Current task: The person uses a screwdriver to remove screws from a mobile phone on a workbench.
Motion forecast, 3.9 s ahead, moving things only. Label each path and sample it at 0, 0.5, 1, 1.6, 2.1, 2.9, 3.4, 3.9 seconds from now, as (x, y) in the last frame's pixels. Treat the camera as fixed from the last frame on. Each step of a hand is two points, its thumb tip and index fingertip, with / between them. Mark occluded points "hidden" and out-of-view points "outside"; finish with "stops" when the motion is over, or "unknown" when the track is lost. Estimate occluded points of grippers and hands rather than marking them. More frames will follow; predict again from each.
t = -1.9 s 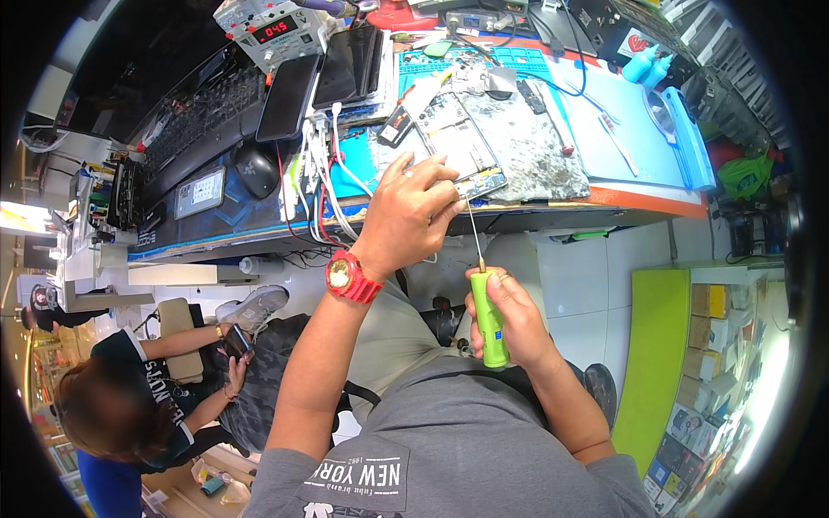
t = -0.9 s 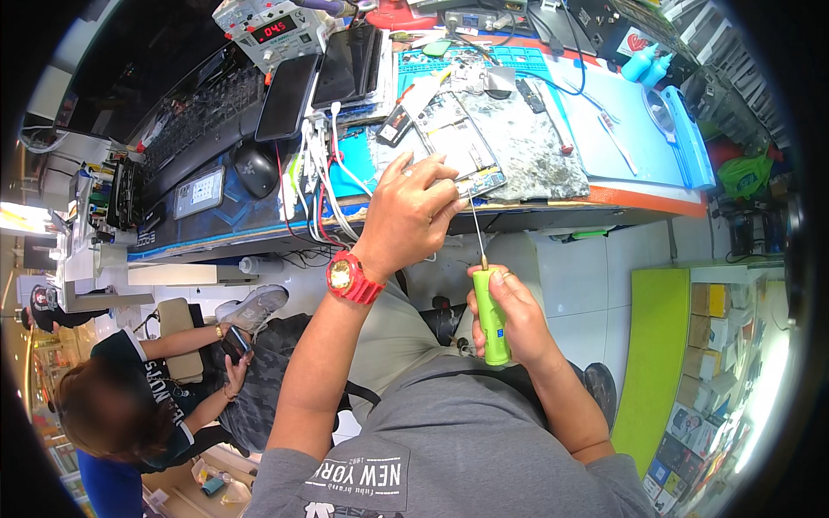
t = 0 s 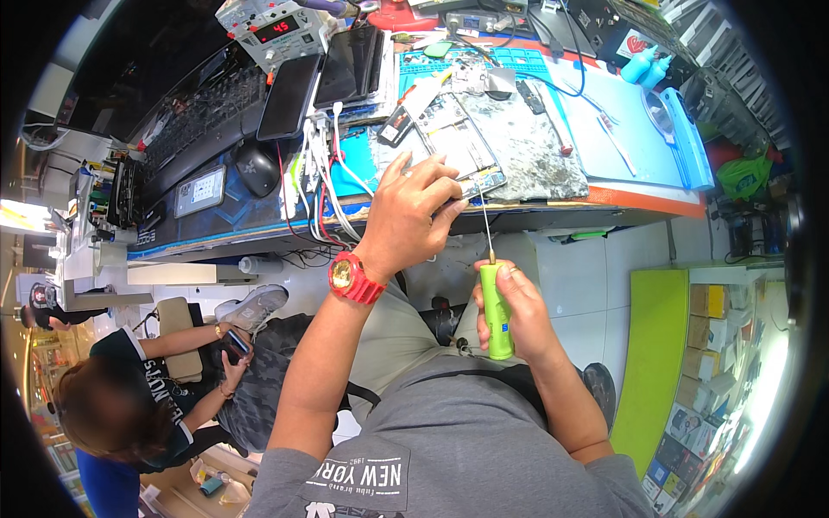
right hand: (504, 265)/(477, 269) (489, 273)/(465, 278) (488, 273)/(463, 279) (490, 269)/(463, 277) stops

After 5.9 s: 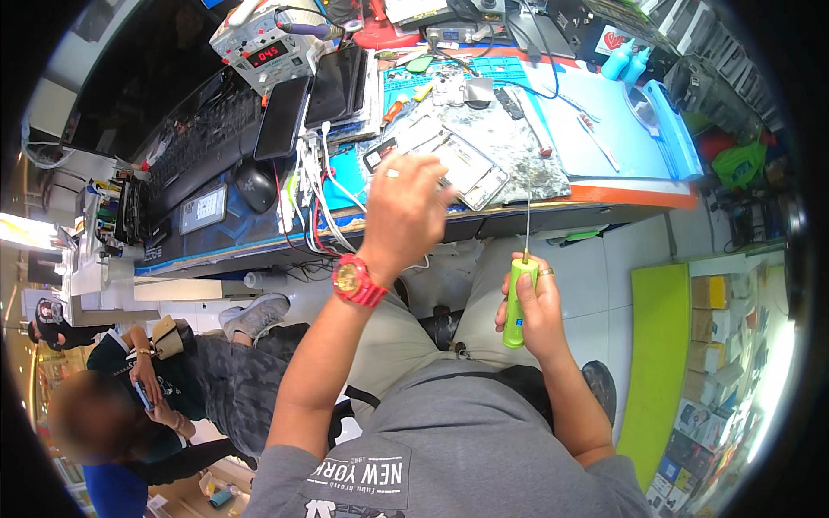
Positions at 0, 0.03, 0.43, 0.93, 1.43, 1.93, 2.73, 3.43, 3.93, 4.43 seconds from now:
green-handled screwdriver: (521, 293) (521, 294) (519, 301) (527, 307) (522, 316) (533, 298) (533, 298) (534, 295) (536, 291) (538, 282)
black phone battery with pale wrapper: (390, 148) (384, 146) (386, 146) (421, 67) (408, 76) stops
left hand: (448, 191)/(440, 171) (437, 184)/(428, 162) (388, 161)/(379, 140) (433, 90)/(422, 62) (450, 203)/(466, 139) (484, 221)/(464, 178) (481, 222)/(466, 183) (485, 216)/(465, 184) stops
right hand: (522, 272)/(513, 257) (523, 274)/(515, 258) (516, 284)/(511, 265) (527, 289)/(518, 271) (520, 299)/(513, 283) (523, 271)/(513, 276) (524, 269)/(513, 282) (527, 264)/(515, 276) (530, 259)/(516, 272) (534, 246)/(518, 259)

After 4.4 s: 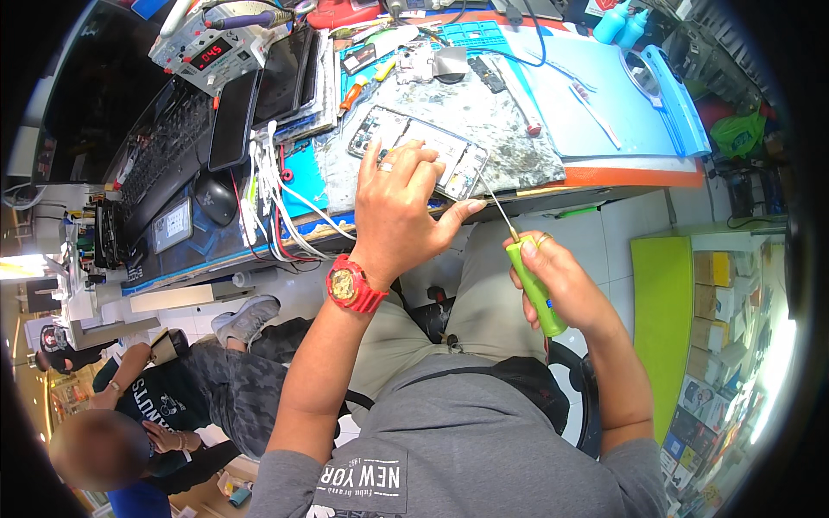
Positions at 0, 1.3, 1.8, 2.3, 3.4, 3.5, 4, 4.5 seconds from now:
green-handled screwdriver: (531, 280) (531, 275) (524, 312) (497, 320) (509, 315) (507, 312) (505, 310) (506, 303)
opened mobile phone frame: (420, 145) (420, 145) (401, 158) (398, 152) stops
left hand: (473, 207)/(441, 173) (470, 199)/(441, 173) (414, 227)/(413, 194) (445, 204)/(445, 196) stops
right hand: (525, 241)/(508, 253) (526, 236)/(512, 252) (529, 273)/(498, 282) (505, 269)/(464, 295) (515, 259)/(467, 296) (516, 257)/(466, 293) (515, 254)/(464, 290) (515, 246)/(464, 282)

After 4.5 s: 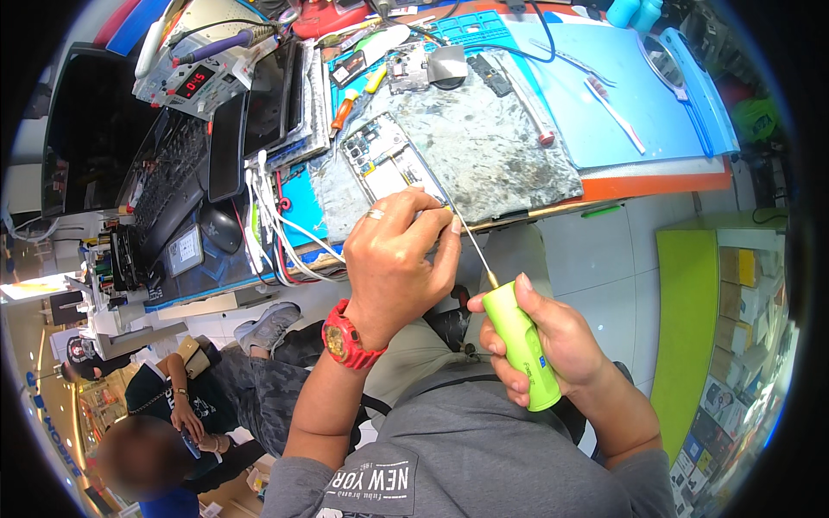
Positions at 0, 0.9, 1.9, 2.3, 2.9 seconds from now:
green-handled screwdriver: (514, 334) (507, 321) (521, 325) (490, 345) (574, 317)
left hand: (449, 223)/(446, 223) (448, 220)/(445, 218) (447, 219)/(444, 213) (463, 262)/(466, 254) (333, 289)/(353, 286)
right hand: (525, 273)/(472, 310) (517, 258)/(466, 296) (527, 280)/(490, 291) (478, 335)/(467, 298) (558, 327)/(571, 285)

